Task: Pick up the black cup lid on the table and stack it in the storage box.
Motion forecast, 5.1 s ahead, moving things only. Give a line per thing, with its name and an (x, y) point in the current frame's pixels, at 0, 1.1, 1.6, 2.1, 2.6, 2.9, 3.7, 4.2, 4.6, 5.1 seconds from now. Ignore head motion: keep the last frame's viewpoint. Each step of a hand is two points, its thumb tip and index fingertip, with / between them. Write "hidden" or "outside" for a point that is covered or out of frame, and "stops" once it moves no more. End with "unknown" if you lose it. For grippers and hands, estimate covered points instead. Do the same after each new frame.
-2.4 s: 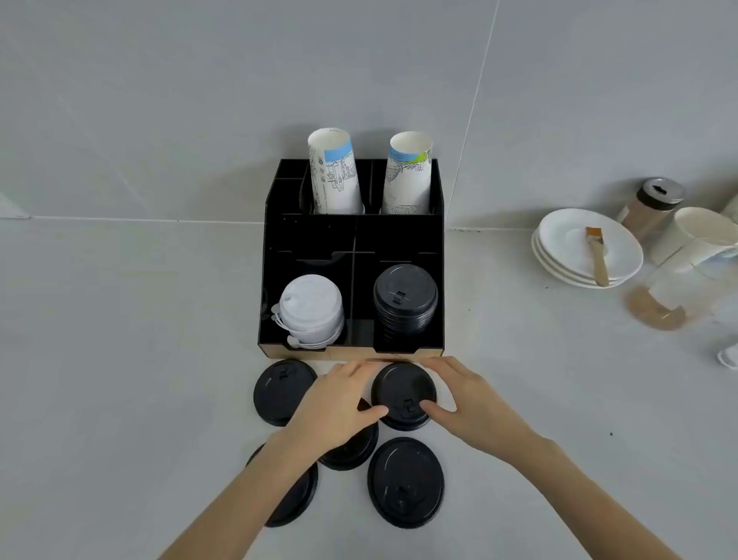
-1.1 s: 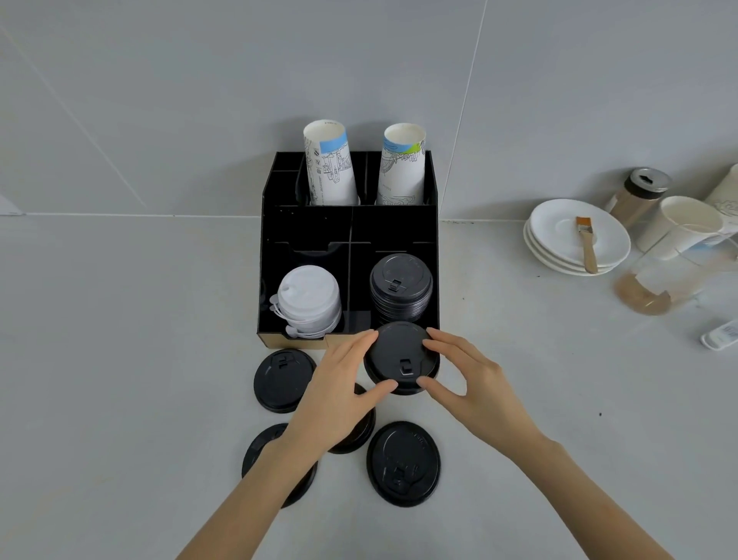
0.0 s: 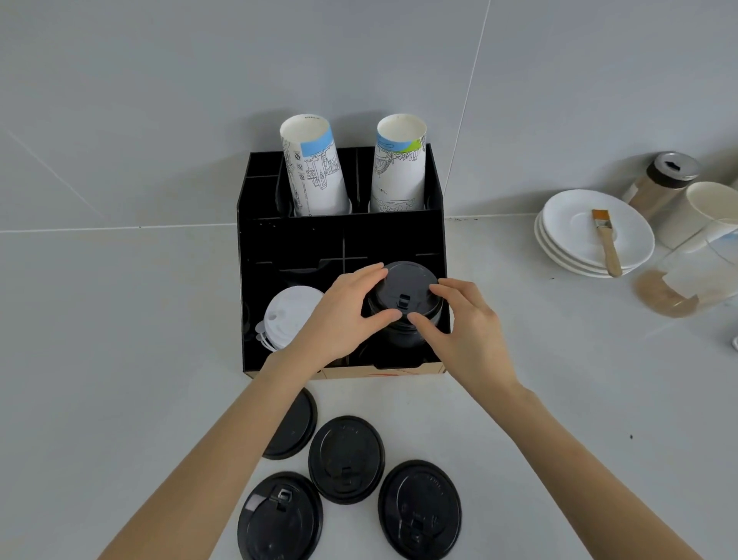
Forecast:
black cup lid: (346, 458) (346, 458) (346, 458) (346, 458) (351, 455) (351, 454) (389, 356) (397, 291) (404, 292) (405, 295)
left hand: (401, 308)/(389, 259) (388, 310)/(380, 269) (388, 312)/(378, 270) (350, 386)/(344, 339) (341, 502)/(326, 437) (344, 513)/(325, 438) (378, 387)/(366, 328) (389, 314)/(377, 266) (396, 313)/(384, 269) (398, 315)/(386, 271)
right hand: (412, 312)/(432, 281) (409, 318)/(427, 286) (409, 319)/(426, 284) (376, 406)/(379, 361) (359, 483)/(351, 421) (360, 481)/(353, 421) (401, 393)/(408, 337) (411, 319)/(417, 276) (415, 315)/(422, 274) (416, 317)/(425, 276)

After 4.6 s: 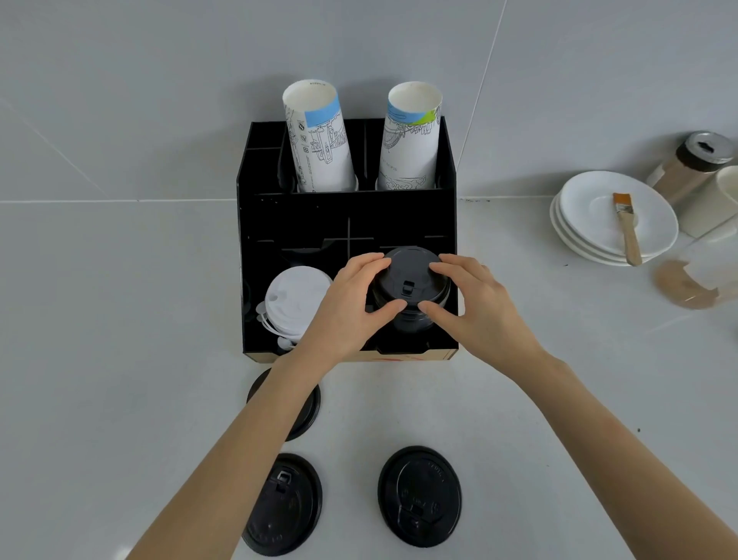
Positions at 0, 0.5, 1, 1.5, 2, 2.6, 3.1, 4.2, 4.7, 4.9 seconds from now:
black cup lid: (420, 495) (420, 495) (420, 495) (420, 495) (420, 495) (419, 490) (419, 486) (419, 355) (415, 288) (414, 276)
left hand: (402, 298)/(390, 251) (404, 300)/(392, 254) (406, 296)/(396, 253) (389, 312)/(380, 262) (384, 416)/(376, 358) (405, 527)/(405, 448) (406, 520)/(406, 449) (400, 388)/(391, 324) (399, 310)/(385, 257) (397, 298)/(385, 248)
right hand: (422, 300)/(430, 258) (423, 303)/(434, 260) (424, 302)/(437, 260) (433, 315)/(444, 265) (444, 413)/(448, 360) (437, 530)/(436, 455) (442, 526)/(436, 459) (444, 393)/(437, 331) (444, 309)/(435, 264) (440, 294)/(433, 253)

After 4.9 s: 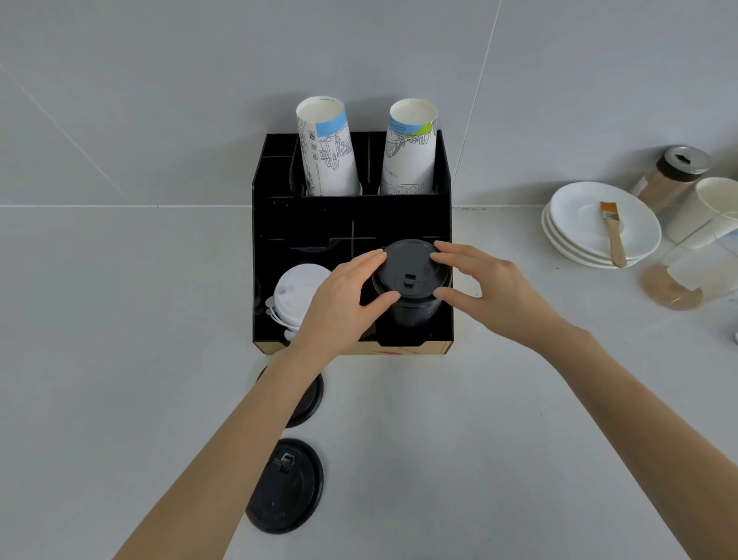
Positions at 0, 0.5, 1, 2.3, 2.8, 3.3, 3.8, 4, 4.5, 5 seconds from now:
black cup lid: (297, 397) (297, 397) (297, 397) (297, 397) (283, 393) (283, 393) (277, 394) (277, 395) (310, 404) (327, 385)
left hand: (395, 289)/(385, 245) (399, 288)/(389, 248) (393, 290)/(387, 254) (260, 376)/(254, 338) (267, 405)/(253, 366) (278, 410)/(258, 367) (286, 415)/(254, 359) (286, 425)/(260, 357) (313, 434)/(294, 357) (310, 406)/(298, 348)
right hand: (434, 286)/(429, 249) (431, 291)/(430, 253) (428, 292)/(427, 256) (310, 390)/(301, 348) (303, 404)/(298, 362) (300, 405)/(297, 362) (286, 410)/(292, 361) (290, 412)/(295, 362) (323, 401)/(312, 351) (343, 405)/(339, 348)

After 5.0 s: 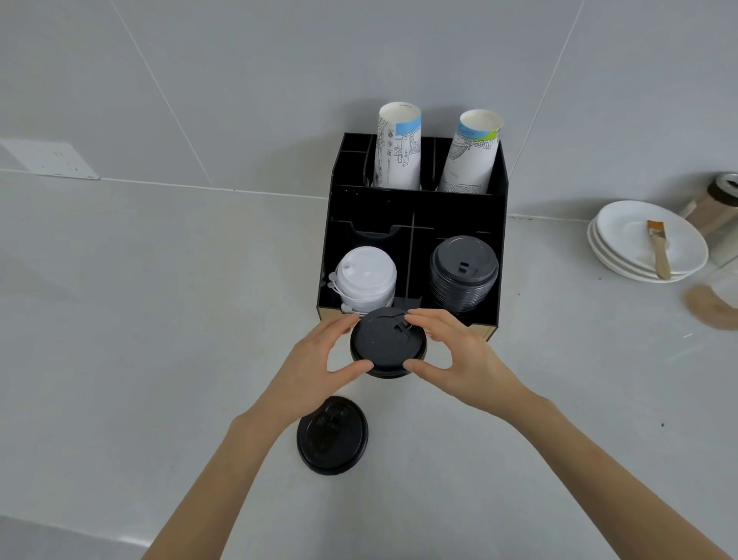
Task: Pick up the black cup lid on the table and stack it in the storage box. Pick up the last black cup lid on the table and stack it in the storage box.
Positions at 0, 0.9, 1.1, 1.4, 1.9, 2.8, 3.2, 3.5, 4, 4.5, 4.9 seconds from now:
black cup lid: (387, 342) (427, 306) (442, 292) (461, 268) (476, 244) (468, 250) (466, 253) (465, 256) stops
left hand: (373, 356)/(364, 308) (423, 325)/(410, 275) (436, 309)/(427, 261) (453, 282)/(450, 234) (460, 258)/(468, 216) (455, 262)/(454, 229) (459, 270)/(456, 229) (458, 272)/(461, 231) (453, 270)/(453, 230) (394, 294)/(392, 255) (337, 360)/(328, 321)
right hand: (402, 358)/(401, 311) (440, 324)/(448, 286) (460, 312)/(464, 277) (478, 286)/(487, 250) (484, 265)/(492, 229) (467, 271)/(482, 251) (476, 275)/(481, 254) (473, 280)/(478, 263) (474, 281)/(481, 260) (432, 319)/(432, 292) (376, 378)/(373, 341)

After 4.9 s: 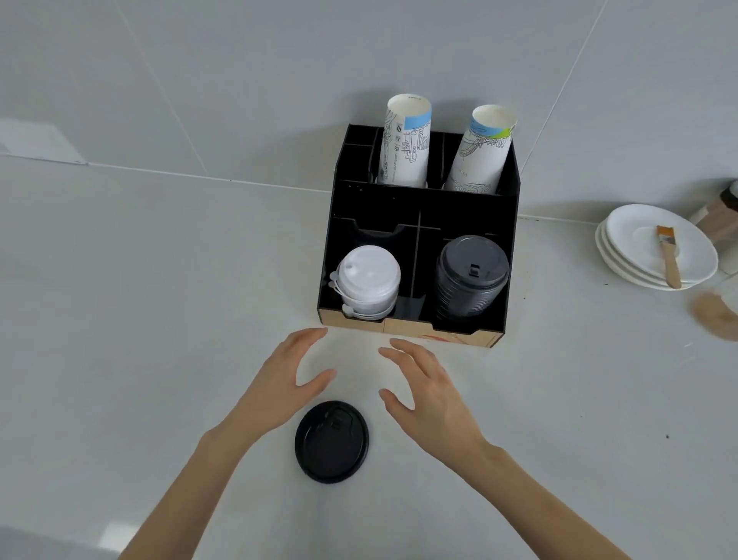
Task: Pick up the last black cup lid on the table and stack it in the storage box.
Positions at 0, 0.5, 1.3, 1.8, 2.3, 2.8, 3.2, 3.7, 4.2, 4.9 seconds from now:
black cup lid: (332, 441) (332, 440) (353, 391) (385, 352) (391, 356) (403, 350) (432, 316) (473, 266) (474, 254) (475, 262)
left hand: (339, 365)/(331, 323) (319, 444)/(311, 389) (350, 423)/(331, 360) (398, 385)/(365, 318) (408, 386)/(377, 316) (412, 383)/(390, 308) (424, 342)/(411, 291) (449, 280)/(448, 236) (474, 266)/(463, 217) (471, 278)/(462, 228)
right hand: (381, 386)/(378, 346) (343, 460)/(334, 393) (360, 409)/(370, 354) (395, 374)/(408, 333) (410, 377)/(412, 336) (429, 375)/(428, 323) (459, 344)/(464, 301) (494, 293)/(505, 261) (484, 286)/(503, 251) (484, 302)/(500, 268)

